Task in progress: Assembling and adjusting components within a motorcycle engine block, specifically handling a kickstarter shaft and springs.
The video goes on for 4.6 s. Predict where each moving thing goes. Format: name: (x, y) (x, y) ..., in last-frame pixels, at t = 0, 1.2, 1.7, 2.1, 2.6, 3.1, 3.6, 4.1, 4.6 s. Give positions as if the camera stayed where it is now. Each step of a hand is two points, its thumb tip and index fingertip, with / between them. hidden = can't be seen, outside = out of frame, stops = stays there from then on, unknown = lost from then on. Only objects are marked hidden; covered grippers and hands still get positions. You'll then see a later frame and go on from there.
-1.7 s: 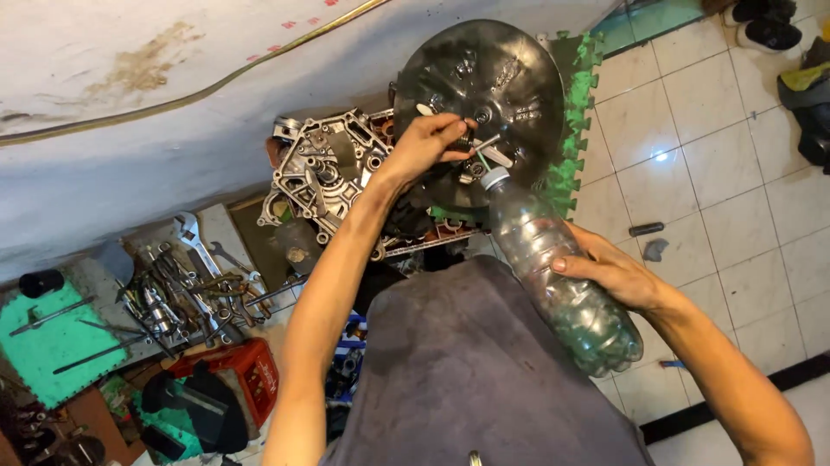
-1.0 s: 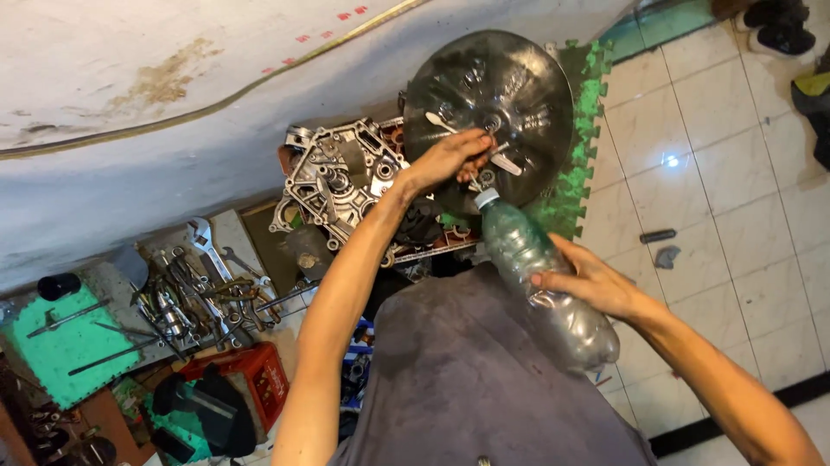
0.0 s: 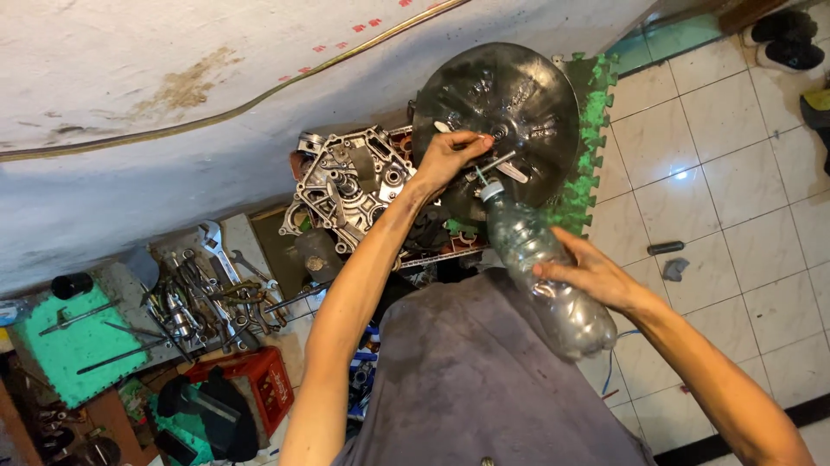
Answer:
clear plastic squirt bottle: (547, 274) (550, 269) (553, 237) (577, 155) (502, 95) (472, 94) stops
coiled metal return spring: (477, 150) (482, 150) (474, 155) (456, 156) (458, 146) (471, 134) (462, 141) (517, 180) (498, 174)
black rag: (427, 229) (427, 229) (427, 229) (427, 229) (427, 229) (426, 222) (496, 264) (521, 168) (547, 175)
left hand: (485, 142)/(490, 138) (478, 129)/(494, 138) (479, 127)/(489, 142) (467, 139)/(470, 139) (447, 127)/(456, 125) (458, 126)/(461, 119) (429, 134)/(437, 126) (479, 178)/(487, 169) (462, 170)/(470, 160)
right hand: (537, 273)/(526, 236) (544, 269)/(532, 230) (546, 256)/(565, 193) (538, 190)/(594, 128) (476, 126)/(495, 102) (427, 233)/(430, 200) (520, 239)/(505, 236) (502, 153)/(526, 128) (572, 143)/(543, 141)

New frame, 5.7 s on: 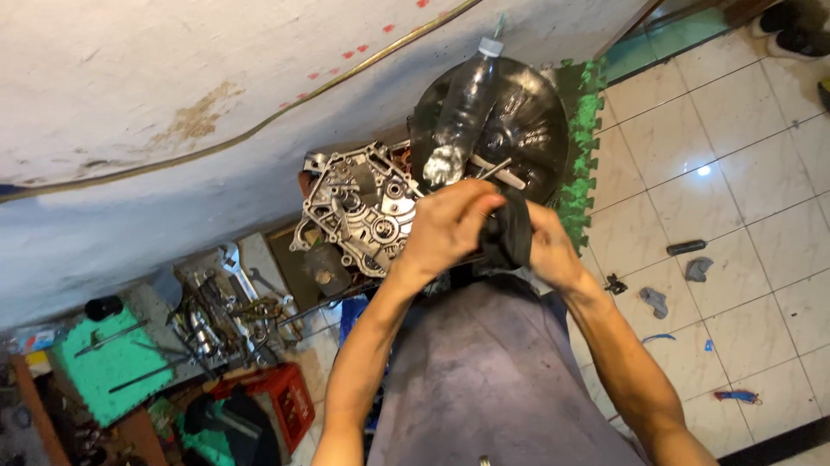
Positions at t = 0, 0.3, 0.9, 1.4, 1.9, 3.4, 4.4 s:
coiled metal return spring: (489, 203) (488, 209) hidden hidden hidden (487, 256) hidden
black rag: (506, 228) (508, 235) (513, 235) (518, 217) (505, 198) (510, 252) (480, 210)
left hand: (501, 206)/(496, 195) (477, 182)/(483, 188) (502, 222)/(505, 220) (490, 193)/(492, 185) (485, 217)/(484, 223) (480, 236)/(471, 224) (476, 236)/(467, 223)
right hand: (501, 229)/(493, 220) (485, 234)/(482, 222) (504, 234)/(507, 230) (509, 200)/(502, 191) (498, 192)/(506, 194) (492, 253)/(482, 242) (479, 210)/(470, 201)

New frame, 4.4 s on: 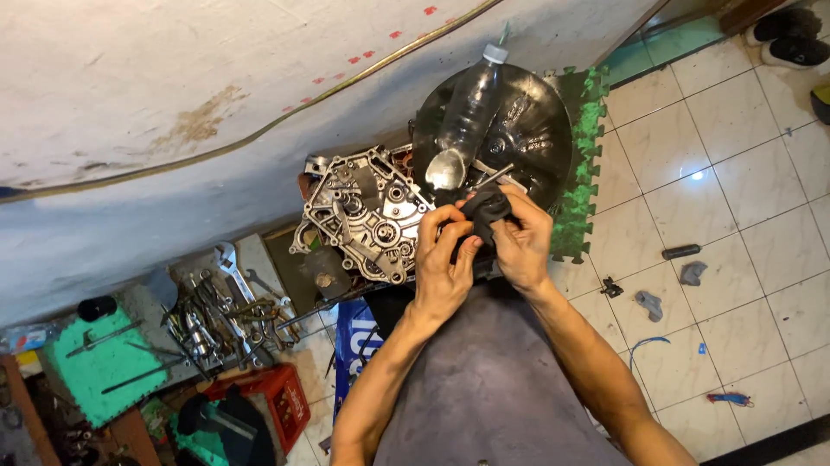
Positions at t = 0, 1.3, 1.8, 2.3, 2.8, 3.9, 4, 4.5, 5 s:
coiled metal return spring: hidden (380, 283) (328, 275) (350, 268) (338, 313) (381, 290) (390, 290) (410, 287) (399, 289)
black rag: (485, 211) (456, 206) (378, 217) stops
metal shaft with flat lever arm: hidden hidden hidden hidden (382, 293) (370, 253) (375, 253) (389, 243) (402, 246)
left hand: (479, 237)/(471, 223) (395, 298)/(379, 271) (336, 280)/(319, 257) (344, 279)/(340, 255) (354, 323)/(331, 298) (403, 303)/(372, 284) (415, 296)/(380, 280) (435, 301)/(398, 285) (416, 289)/(390, 243)
right hand: (483, 211)/(474, 202) (477, 169)/(471, 178) (421, 191)/(415, 186) (390, 302)/(383, 272) (398, 321)/(390, 294) (398, 297)/(391, 274) (404, 290)/(402, 271) (432, 269)/(430, 253) (426, 278)/(422, 264)

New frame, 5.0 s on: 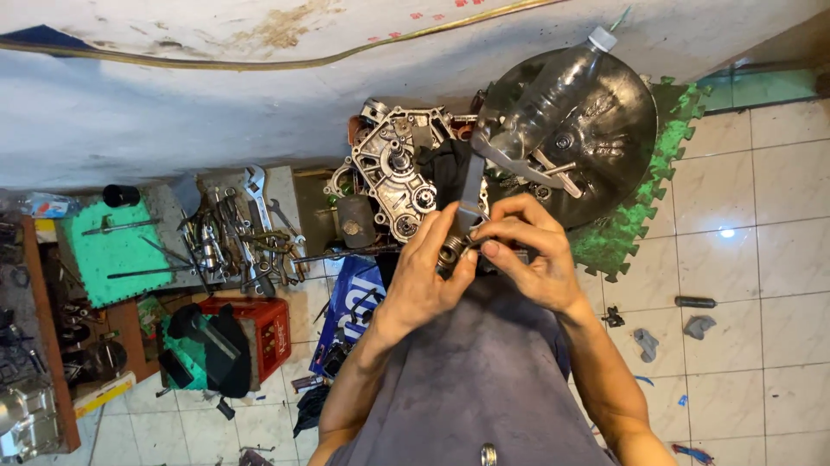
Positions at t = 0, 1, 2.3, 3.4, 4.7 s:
coiled metal return spring: (453, 250) (432, 255) (458, 243) (479, 230) (485, 218)
metal shaft with flat lever arm: (468, 207) (469, 242) (468, 282) (466, 293) (434, 267)
left hand: (469, 254)/(456, 201) (460, 263)/(452, 250) (451, 251)/(468, 250) (465, 277)/(477, 207) (442, 221)/(475, 201)
right hand: (485, 246)/(483, 230) (479, 274)/(483, 253) (488, 268)/(479, 231) (488, 246)/(486, 216) (494, 222)/(496, 201)

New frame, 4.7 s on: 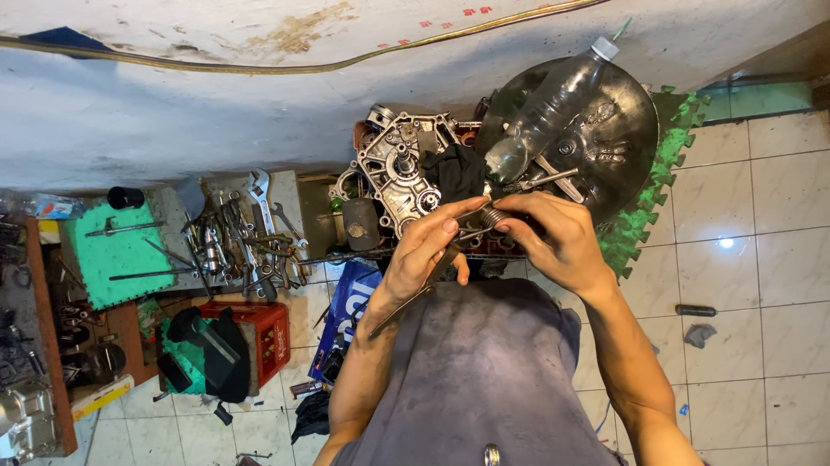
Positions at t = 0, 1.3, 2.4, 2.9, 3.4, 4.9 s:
coiled metal return spring: (492, 220) (493, 245) (493, 237) (501, 257) (519, 239) (505, 227)
metal shaft with flat lever arm: (441, 268) (452, 277) (443, 306) (416, 328) (460, 324) (476, 283)
left hand: (450, 222)/(482, 203) (457, 258)/(487, 223) (473, 253)/(493, 209) (476, 288)/(494, 235) (491, 280)/(490, 242) (472, 246)/(479, 208)
right hand: (500, 224)/(503, 203) (490, 258)/(504, 234) (487, 249)/(493, 222) (489, 276)/(503, 249) (500, 260)/(523, 221) (505, 232)/(523, 219)

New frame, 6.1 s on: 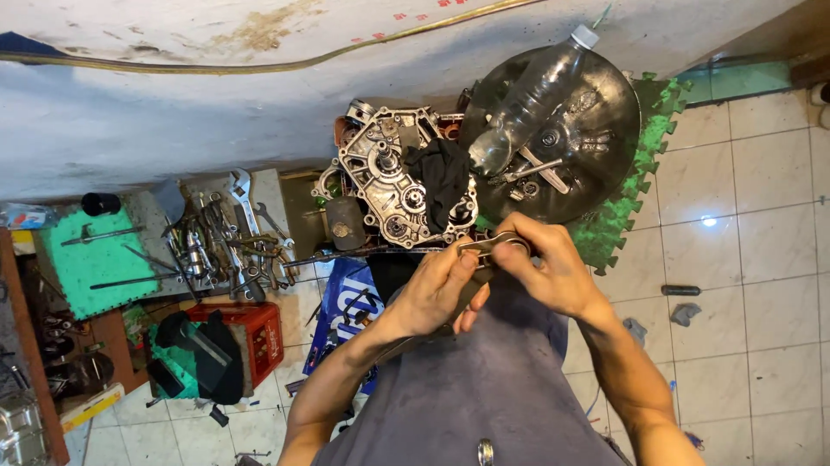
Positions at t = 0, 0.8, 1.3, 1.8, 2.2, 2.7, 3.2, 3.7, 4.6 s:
coiled metal return spring: (508, 246) (491, 231) (464, 215) (444, 220) (461, 226) (468, 226) (428, 234) (395, 241) hidden
metal shaft with flat lever arm: (464, 293) (460, 278) (489, 265) (481, 240) (502, 228) (500, 241) (489, 246) (412, 219) (454, 214)
left hand: (474, 249)/(492, 261) (464, 247)/(473, 237) (464, 238)/(465, 200) (457, 219)/(446, 213) (473, 221)/(471, 221) (462, 222)/(468, 233) (458, 219)/(466, 232) (383, 213)/(405, 220) (476, 224)/(472, 215)
right hand: (508, 235)/(505, 241) (516, 221)/(473, 205) (497, 218)/(474, 198) (484, 254)/(486, 218) (505, 248)/(515, 189) (506, 259)/(484, 189) (493, 264)/(485, 207) (559, 188)/(560, 178) (489, 191)/(488, 177)

